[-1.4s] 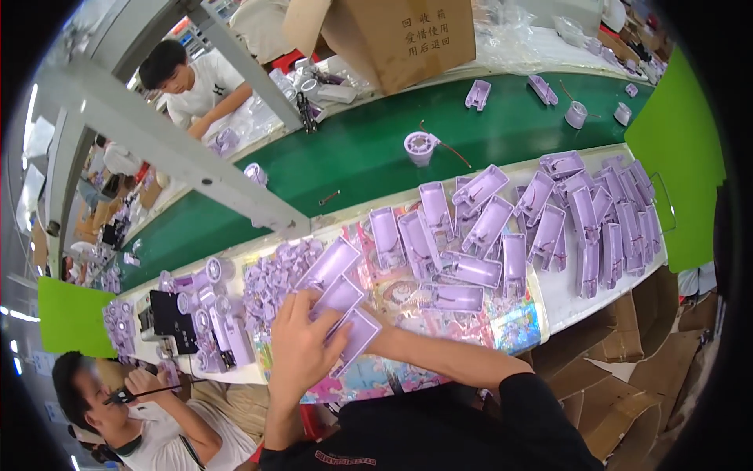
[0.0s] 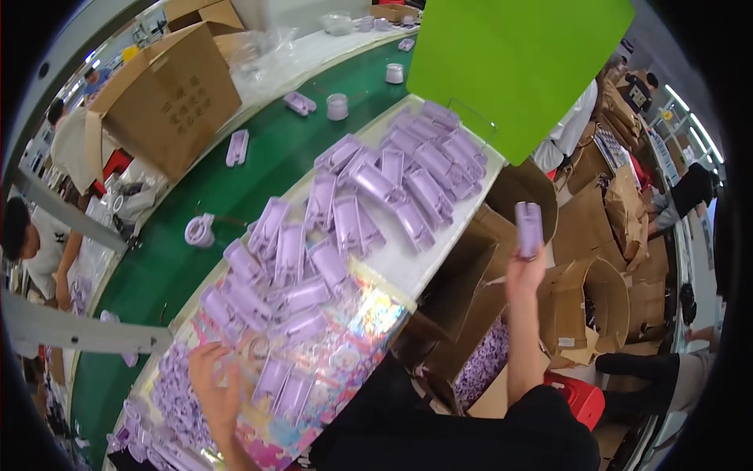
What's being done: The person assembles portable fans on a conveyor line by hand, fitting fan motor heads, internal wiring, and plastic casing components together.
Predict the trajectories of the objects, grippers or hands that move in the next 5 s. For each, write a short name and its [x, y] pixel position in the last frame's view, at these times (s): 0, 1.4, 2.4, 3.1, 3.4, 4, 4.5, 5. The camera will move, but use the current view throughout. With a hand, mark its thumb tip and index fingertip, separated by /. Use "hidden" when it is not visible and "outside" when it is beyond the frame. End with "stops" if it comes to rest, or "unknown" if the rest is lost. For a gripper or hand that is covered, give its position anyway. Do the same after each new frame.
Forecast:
left hand: [237, 366]/[226, 353] [191, 290]/[183, 278] [312, 411]/[277, 399] [315, 409]/[287, 398] stops
right hand: [539, 240]/[533, 236] [521, 203]/[521, 198] [318, 397]/[314, 391] [310, 399]/[305, 377] [309, 397]/[298, 384] stops

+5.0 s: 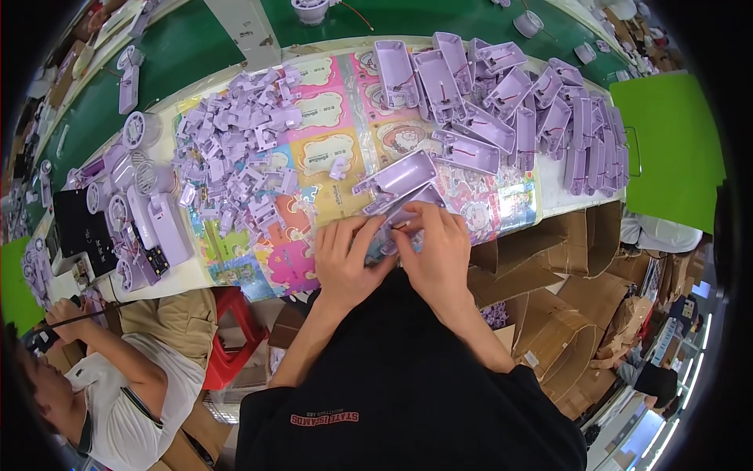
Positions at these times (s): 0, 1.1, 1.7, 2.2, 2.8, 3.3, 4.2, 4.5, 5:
round purple fan motor head: [311, 9] [311, 9] [311, 9] [292, 54] [261, 165] [349, 233] [374, 265] [392, 290] [496, 220]
small purple hinge piece: [339, 168] [339, 168] [339, 168] [339, 168] [362, 186] [387, 205] [406, 245] [419, 267] [512, 192]
left hand: [388, 247]/[380, 216] [387, 246]/[381, 215] [369, 137]/[382, 92] [296, 16]/[281, 0] [290, 166]/[282, 106] [386, 242]/[361, 184] [384, 246]/[384, 229] [393, 269]/[393, 253] [401, 191]/[400, 144]
right hand: [401, 230]/[407, 213] [400, 225]/[405, 222] [448, 214]/[461, 208] [476, 222]/[482, 221] [334, 161]/[331, 145] [389, 206]/[377, 183] [401, 259]/[397, 222] [412, 280]/[411, 251] [514, 186]/[506, 183]

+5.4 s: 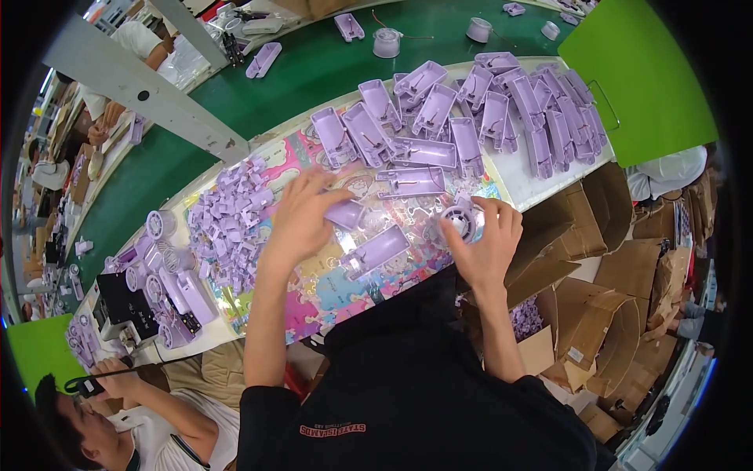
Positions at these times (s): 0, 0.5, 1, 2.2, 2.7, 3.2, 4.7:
purple fan handle casing: [344, 214] [325, 190] [365, 251] [284, 95] [252, 119] stops
round purple fan motor head: [459, 223] [466, 235] [435, 235] [292, 63] [241, 91] stops
purple fan handle casing: [264, 60] [264, 60] [264, 60] [264, 60] [268, 49] [270, 45] [275, 153]
purple fan handle casing: [348, 27] [348, 27] [348, 27] [348, 27] [348, 27] [348, 27] [304, 153]
small purple hinge piece: [455, 210] [431, 225] [399, 244] hidden hidden hidden hidden
left hand: [331, 221]/[342, 190] [341, 197]/[295, 166] [360, 275]/[367, 222] [287, 89]/[275, 97] [242, 67]/[222, 68] [273, 57]/[259, 65] [304, 162]/[285, 154]
right hand: [448, 219]/[476, 199] [456, 248]/[470, 212] [430, 261]/[407, 239] [442, 216]/[450, 210] [430, 234]/[439, 225] [432, 239]/[441, 233] [383, 275]/[373, 236]

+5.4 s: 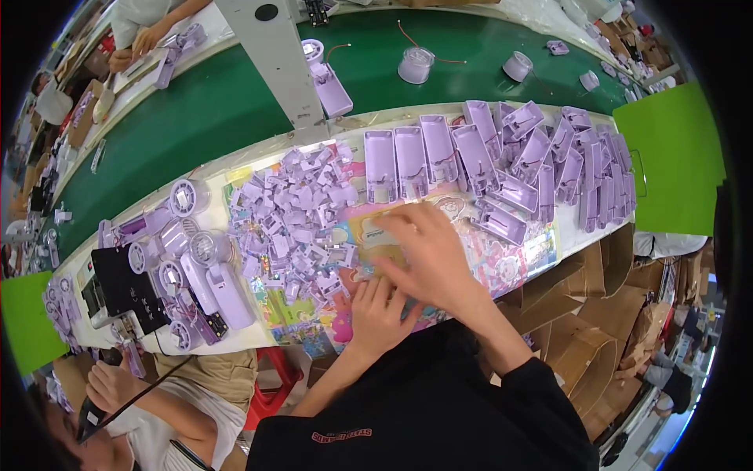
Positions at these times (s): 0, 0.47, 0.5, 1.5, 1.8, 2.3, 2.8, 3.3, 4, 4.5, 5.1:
purple fan handle casing: [425, 265] [414, 255] [414, 255] [414, 255] [414, 255] [414, 255] [414, 255] [414, 255] [420, 262] [397, 267] [414, 281]
round purple fan motor head: [415, 65] [415, 65] [415, 65] [429, 102] [427, 260] [426, 325] [418, 331] [428, 335] [451, 270] [465, 275] [448, 260]
small purple hinge piece: hidden [410, 228] [427, 226] [481, 260] [495, 276] [460, 310] [450, 316] [462, 322] [467, 256] [459, 270] hidden
left hand: [420, 301]/[407, 278] [420, 295]/[406, 277] [419, 292]/[406, 276] [444, 98]/[440, 80] [451, 271]/[458, 232] [435, 329]/[442, 297] [436, 316]/[434, 310] [447, 320]/[449, 317] [421, 269]/[423, 238] [398, 291]/[398, 247] [424, 313]/[422, 264]
right hand: [384, 259]/[385, 227] [411, 249]/[422, 216] [425, 250]/[439, 216] [472, 274]/[485, 251] [498, 290]/[515, 261] [474, 319]/[470, 297] [455, 333]/[450, 303] [459, 334]/[460, 309] [478, 245]/[487, 238] [475, 299]/[481, 267] [463, 297]/[453, 281]

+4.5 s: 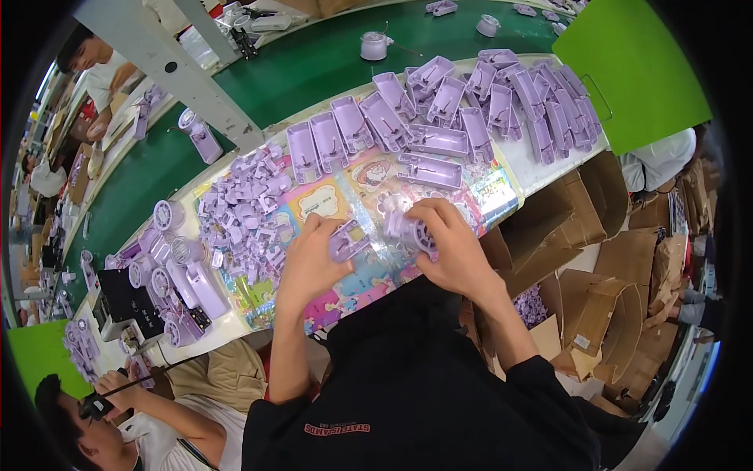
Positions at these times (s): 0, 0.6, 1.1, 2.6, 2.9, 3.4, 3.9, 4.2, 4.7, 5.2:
purple fan handle casing: [348, 241] [365, 250] [357, 245] [176, 136] stops
round purple fan motor head: [421, 237] [402, 227] [399, 225] [248, 71] stops
round purple fan motor head: [374, 46] [374, 46] [374, 46] [350, 47] [323, 88] [305, 297] [282, 274] [285, 264] stops
small purple hinge piece: hidden hidden hidden hidden hidden hidden [305, 208] [301, 194] [304, 197] [333, 240]
left hand: [347, 261]/[339, 220] [375, 276]/[364, 230] [377, 254]/[371, 229] [354, 61]/[354, 49] [352, 125]/[342, 94] [318, 295]/[328, 258] [296, 257]/[319, 242] [294, 252]/[315, 239] stops
right hand: [423, 251]/[414, 215] [406, 249]/[383, 232] [397, 245]/[380, 228] [374, 222]/[373, 214] [379, 220]/[378, 212] [319, 228]/[311, 206] [322, 202]/[317, 189] [318, 199]/[303, 185] [323, 202]/[305, 188] [346, 242]/[315, 232]

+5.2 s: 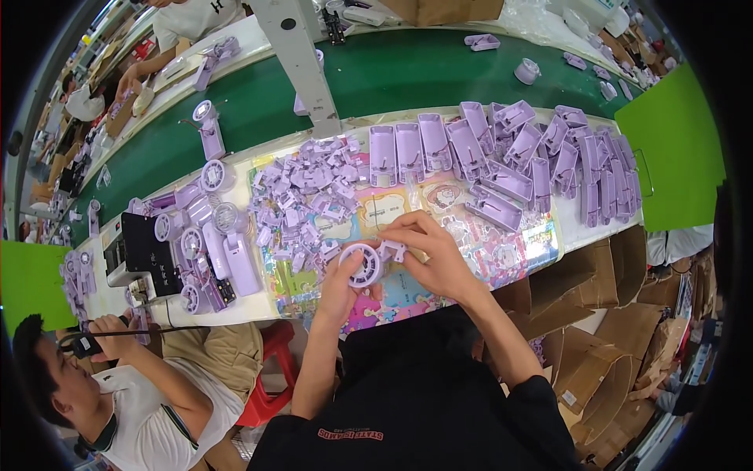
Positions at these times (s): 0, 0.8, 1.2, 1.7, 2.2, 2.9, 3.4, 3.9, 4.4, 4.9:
round purple fan motor head: [361, 265] [369, 267] [373, 274] [383, 297] [393, 301] [444, 246] [454, 269] [478, 262] [469, 249] [420, 163]
purple fan handle casing: [382, 154] [382, 154] [382, 154] [382, 154] [382, 154] [376, 152] [395, 191] [422, 242] [421, 245] [373, 180]
small purple hinge piece: [394, 250] [399, 248] [403, 252] [401, 270] [413, 275] hidden hidden [446, 251] hidden hidden
left hand: [354, 250]/[373, 245] [369, 253]/[380, 247] [376, 264]/[381, 248] [385, 275]/[387, 262] [399, 274]/[401, 271] [352, 158]/[368, 152] [373, 202]/[380, 188] [410, 270]/[435, 223] [430, 271]/[433, 240] [391, 188]/[389, 176]
right hand: [404, 254]/[380, 237] [399, 263]/[396, 230] [397, 264]/[394, 237] [393, 278]/[397, 260] [410, 286]/[409, 267] [421, 256]/[442, 229] [452, 287]/[456, 254] [470, 280]/[460, 254] [462, 271]/[451, 255] [430, 224]/[432, 188]

